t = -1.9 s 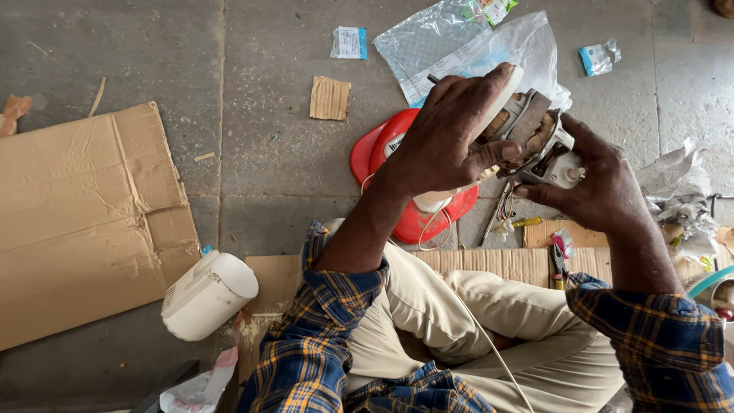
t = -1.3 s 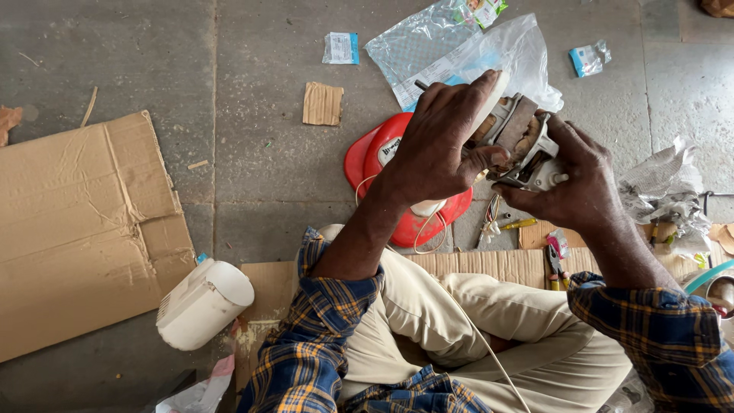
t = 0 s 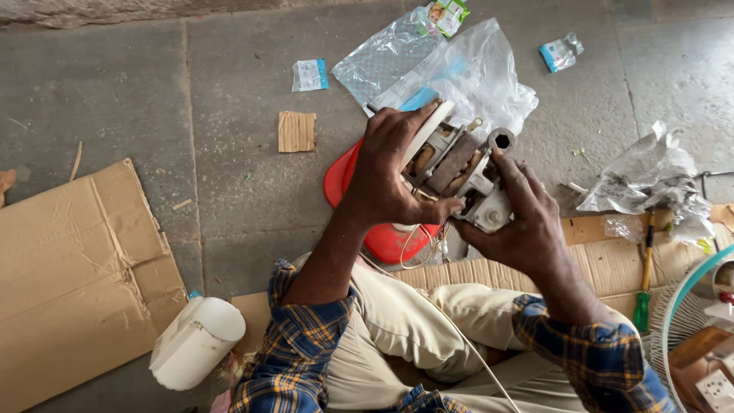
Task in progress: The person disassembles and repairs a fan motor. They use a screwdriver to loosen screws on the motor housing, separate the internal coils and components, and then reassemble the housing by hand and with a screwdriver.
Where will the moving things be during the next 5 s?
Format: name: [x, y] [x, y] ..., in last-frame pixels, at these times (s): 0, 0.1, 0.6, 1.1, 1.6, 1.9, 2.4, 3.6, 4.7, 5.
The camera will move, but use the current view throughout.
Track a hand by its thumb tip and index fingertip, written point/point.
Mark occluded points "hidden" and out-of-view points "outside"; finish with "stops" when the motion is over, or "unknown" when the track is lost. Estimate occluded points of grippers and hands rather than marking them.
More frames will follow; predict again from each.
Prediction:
table fan motor head with white plate: [454, 165] [453, 166] [448, 175] [452, 171] [457, 167] [459, 167] [454, 169] [457, 169] [443, 171] [435, 160]
left hand: [458, 204]/[433, 101] [456, 201]/[434, 102] [454, 214]/[436, 108] [455, 209]/[431, 105] [457, 207]/[424, 110] [461, 204]/[424, 110] [457, 205]/[422, 115] [465, 219]/[431, 117] [452, 222]/[426, 133] [448, 201]/[413, 113]
right hand: [459, 221]/[495, 145] [454, 222]/[493, 151] [450, 236]/[494, 159] [453, 230]/[486, 149] [454, 220]/[485, 135] [455, 220]/[482, 138] [451, 218]/[471, 150] [447, 218]/[466, 148] [579, 176]/[602, 111] [525, 178]/[517, 122]

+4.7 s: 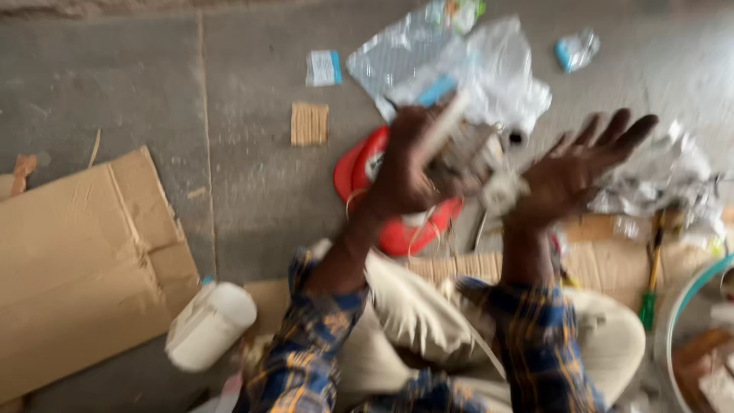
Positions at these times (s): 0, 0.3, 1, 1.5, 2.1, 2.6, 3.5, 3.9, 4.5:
table fan motor head with white plate: [468, 155] [460, 144] [466, 166] [471, 149] [479, 141] [479, 141] [433, 177] [455, 158] [445, 165]
small yellow screwdriver: hidden [501, 220] [501, 220] [501, 220] [501, 220] [510, 218] [515, 209] [541, 214] [468, 189]
left hand: [475, 207]/[453, 116] [472, 185]/[440, 94] [393, 126]/[413, 116] [411, 111]/[419, 92] [436, 107]/[443, 76] [458, 148]/[433, 95] [398, 186]/[471, 142] [415, 210]/[481, 117] [447, 186]/[468, 121]
right hand: [611, 164]/[642, 95] [553, 164]/[548, 105] [486, 226]/[513, 146] [507, 225]/[541, 131] [524, 228]/[529, 218] [515, 230]/[517, 227] [532, 228]/[535, 221] [564, 229]/[566, 222] [528, 233]/[548, 224]

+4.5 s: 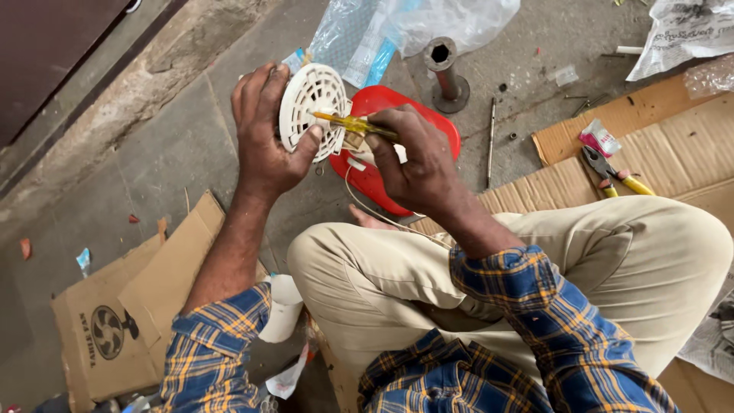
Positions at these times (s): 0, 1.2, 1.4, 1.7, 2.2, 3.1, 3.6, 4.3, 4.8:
table fan motor head with white plate: [305, 112] [334, 102] [345, 86] [343, 84] [341, 80] [337, 81] [339, 75] [375, 38] [345, 114]
small yellow screwdriver: [350, 124] [371, 98] [385, 80] [388, 76] [389, 73] [383, 77] [390, 66] [489, 80] [397, 140]
left hand: [316, 128]/[283, 69] [344, 109]/[315, 55] [355, 98]/[324, 41] [363, 122]/[321, 34] [361, 122]/[321, 25] [354, 136]/[319, 26] [355, 131]/[323, 22] [386, 101]/outside [364, 158]/[326, 69]
right hand: [372, 138]/[376, 121] [395, 101]/[400, 84] [416, 79]/[417, 67] [416, 73]/[421, 65] [412, 74]/[413, 58] [405, 68]/[413, 58] [411, 69]/[414, 60] [507, 89]/[511, 79] [413, 144]/[418, 135]

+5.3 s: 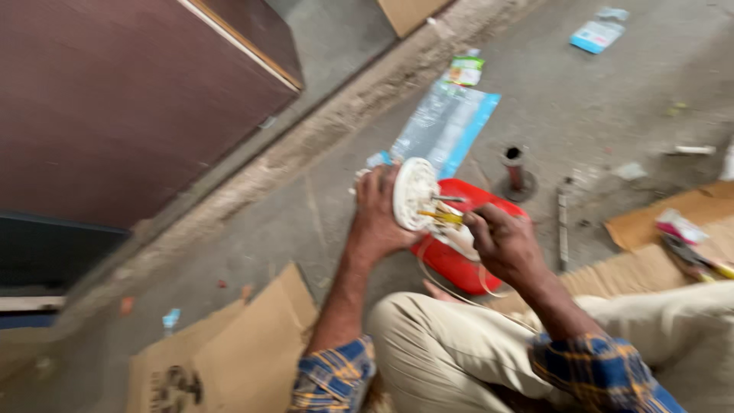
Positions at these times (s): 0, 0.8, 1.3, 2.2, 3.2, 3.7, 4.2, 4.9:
small yellow screwdriver: [448, 218] [451, 218] [451, 216] [455, 215] [467, 202] [468, 205] [459, 207] [478, 196]
right hand: [465, 220]/[468, 221] [466, 220]/[470, 216] [474, 212]/[476, 204] [467, 224]/[470, 214] [478, 202]/[481, 198] [478, 205]/[479, 202] [474, 215]/[474, 207] [489, 200]/[490, 195]

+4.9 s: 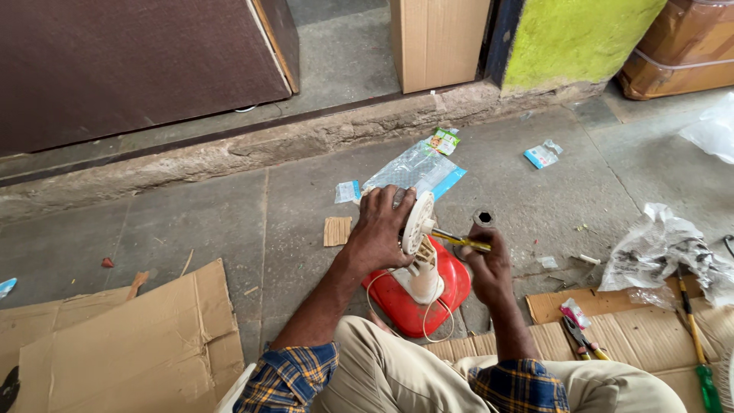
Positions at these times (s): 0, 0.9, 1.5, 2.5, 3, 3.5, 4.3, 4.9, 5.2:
left hand: [410, 264]/[415, 191] [433, 201]/[420, 195] [434, 199]/[423, 195] [435, 203]/[425, 204] [432, 200]/[421, 196] [433, 200]/[423, 195] [437, 201]/[424, 195] [430, 215]/[414, 207] [428, 211]/[415, 205]
right hand: [471, 247]/[471, 243] [467, 243]/[468, 242] [467, 250]/[471, 242] [472, 234]/[474, 230] [468, 236]/[471, 230] [473, 236]/[472, 224] [485, 235]/[484, 227] [477, 240]/[469, 246] [478, 234]/[473, 235]

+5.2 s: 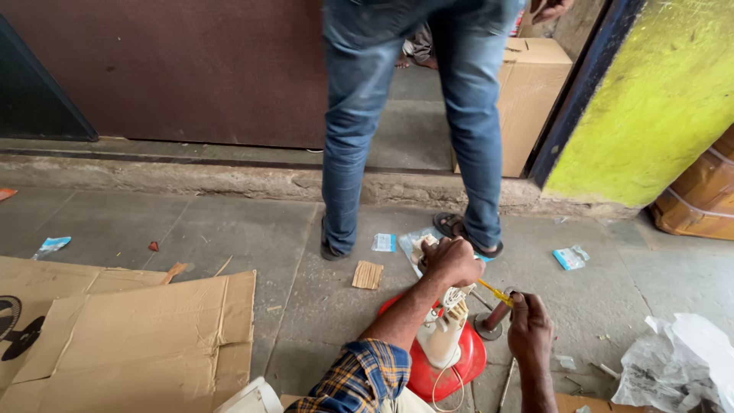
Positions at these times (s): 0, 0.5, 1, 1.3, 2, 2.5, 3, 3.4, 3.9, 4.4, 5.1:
table fan motor head with white plate: [450, 275] [460, 283] [458, 276] [461, 279] [461, 279] [459, 279] [460, 280] [464, 281] stops
small yellow screwdriver: [499, 295] [514, 300] [516, 292] [521, 295] [513, 294] [518, 299] [508, 338] [493, 317] [493, 317] [489, 316] [498, 304]
left hand: [477, 264]/[464, 256] [488, 268]/[471, 257] [491, 255]/[477, 249] [494, 258]/[478, 248] [491, 262]/[477, 259] [491, 263]/[479, 254] [490, 264]/[478, 251] [492, 264]/[478, 259] [489, 263]/[477, 264] [490, 263]/[474, 257] [498, 260]/[474, 253]
right hand: [519, 299]/[512, 299] [526, 305]/[528, 300] [527, 300]/[531, 294] [527, 299]/[537, 298] [531, 301]/[530, 296] [525, 305]/[530, 305] [523, 342]/[527, 340] [501, 324]/[506, 323] [501, 318]/[505, 321] [503, 327]/[509, 320] [487, 304]/[496, 287]

